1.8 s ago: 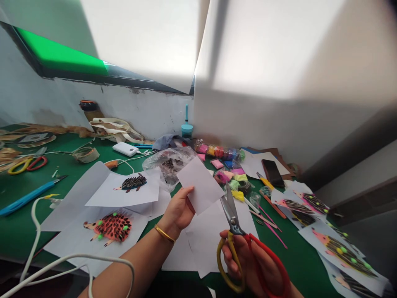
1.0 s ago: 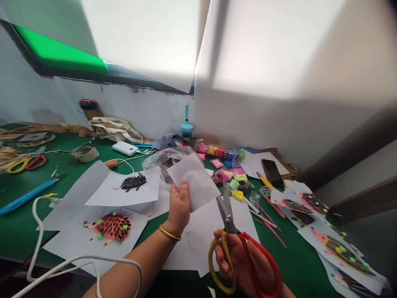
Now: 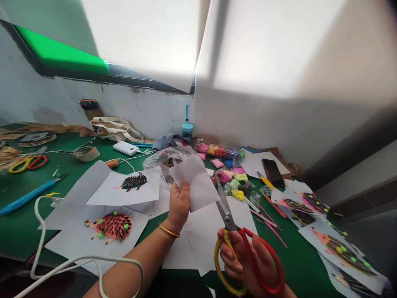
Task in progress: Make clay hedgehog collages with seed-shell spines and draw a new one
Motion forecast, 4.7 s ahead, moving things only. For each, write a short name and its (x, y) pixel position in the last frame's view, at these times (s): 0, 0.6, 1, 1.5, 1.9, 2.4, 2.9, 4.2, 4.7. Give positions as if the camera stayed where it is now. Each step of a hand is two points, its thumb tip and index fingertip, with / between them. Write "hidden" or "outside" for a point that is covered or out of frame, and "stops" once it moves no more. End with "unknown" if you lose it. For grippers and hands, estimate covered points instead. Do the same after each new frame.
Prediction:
small white paper piece: (195, 182) (195, 183) (203, 191) (203, 191) (203, 192) (204, 193) (210, 198) (206, 195) (192, 183)
large scissors with red and yellow handles: (233, 229) (234, 232) (232, 227) (233, 226) (234, 227) (233, 225) (236, 223) (241, 224) (241, 244)
left hand: (188, 181)/(186, 176) (188, 182)/(185, 176) (195, 188)/(195, 184) (195, 189)/(195, 183) (195, 190)/(195, 184) (196, 189)/(197, 185) (201, 193)/(202, 189) (198, 192)/(199, 185) (186, 182)/(186, 176)
right hand: (253, 234)/(221, 235) (252, 234)/(226, 239) (259, 234)/(220, 234) (256, 232)/(225, 234) (256, 235)/(225, 234) (257, 233)/(230, 242) (260, 230)/(231, 240) (269, 234)/(241, 246) (272, 255)/(241, 257)

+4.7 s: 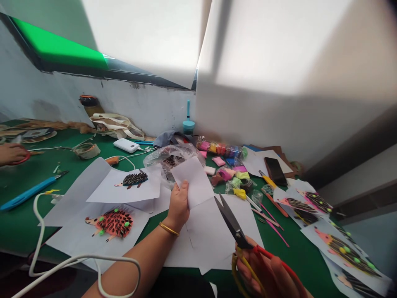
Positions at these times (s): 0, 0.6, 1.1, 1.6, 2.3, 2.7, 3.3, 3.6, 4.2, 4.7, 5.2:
small white paper piece: (193, 181) (192, 182) (201, 187) (214, 200) (218, 205) (219, 206) (213, 201) (205, 192) (211, 198) (231, 196) (236, 194)
large scissors with red and yellow handles: (243, 243) (240, 245) (240, 239) (241, 221) (244, 218) (244, 218) (262, 211) (263, 232) (266, 226) (278, 227) (278, 227)
large blank white paper sheet: (212, 235) (212, 235) (212, 235) (212, 235) (212, 235) (212, 235) (212, 235) (212, 235) (212, 235) (216, 235) (209, 226)
left hand: (187, 180)/(187, 174) (186, 179)/(185, 173) (194, 185)/(194, 178) (205, 195)/(206, 190) (209, 198)/(210, 192) (210, 199)/(211, 193) (206, 195)/(206, 190) (198, 188)/(198, 182) (205, 193)/(205, 189) (217, 249)/(219, 215) (224, 281)/(219, 237)
right hand: (276, 255)/(244, 256) (269, 255)/(240, 256) (270, 247)/(237, 248) (267, 226)/(240, 236) (268, 223)/(241, 233) (270, 223)/(241, 230) (268, 218)/(254, 218) (269, 240)/(263, 224) (266, 229)/(262, 215) (234, 198)/(232, 194) (237, 198)/(236, 195)

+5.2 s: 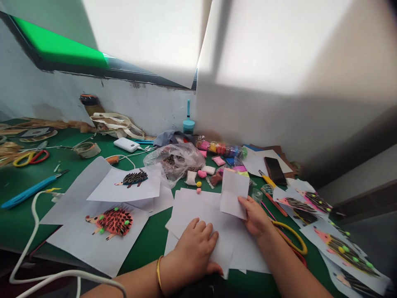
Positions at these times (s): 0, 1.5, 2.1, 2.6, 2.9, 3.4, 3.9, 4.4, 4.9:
small white paper piece: (234, 194) (213, 217) (218, 221) stops
white marker pen with blue end: hidden hidden hidden (250, 195) (248, 203) (231, 211) (234, 213) (233, 209) (232, 210)
large blank white paper sheet: (208, 225) (195, 247) stops
left hand: (223, 279)/(218, 236) (199, 200)/(199, 206) (217, 255)/(223, 224) (216, 251)/(222, 222) (217, 225)/(218, 201) (218, 222)/(210, 220) (220, 222)/(211, 223) (218, 217)/(210, 218) (212, 214)/(206, 221)
right hand: (236, 197)/(235, 194) (224, 205)/(222, 205) (243, 199)/(242, 199) (258, 199)/(258, 201) (250, 205)/(249, 203) (227, 204)/(226, 212) (231, 205)/(230, 214) (229, 201)/(229, 210) (234, 199)/(235, 208)

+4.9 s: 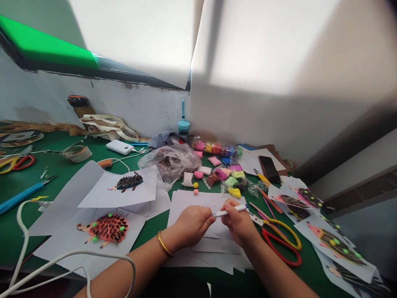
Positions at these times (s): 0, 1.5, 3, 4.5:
white marker pen with blue end: (230, 211) (236, 227) (215, 227) (215, 226)
left hand: (210, 216)/(204, 223) (198, 223)/(200, 206) (194, 216)/(200, 205) (195, 216)/(199, 205)
right hand: (231, 199)/(233, 208) (229, 228)/(221, 212) (211, 225)/(208, 225) (212, 226)/(208, 225)

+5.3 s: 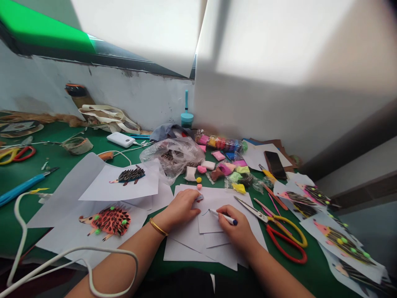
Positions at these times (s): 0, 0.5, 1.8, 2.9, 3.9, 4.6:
white marker pen with blue end: (223, 216) (220, 222) (224, 218) (219, 224) stops
right hand: (220, 214)/(217, 215) (216, 221)/(212, 219) (219, 217)/(216, 216) (215, 223)/(210, 220) stops

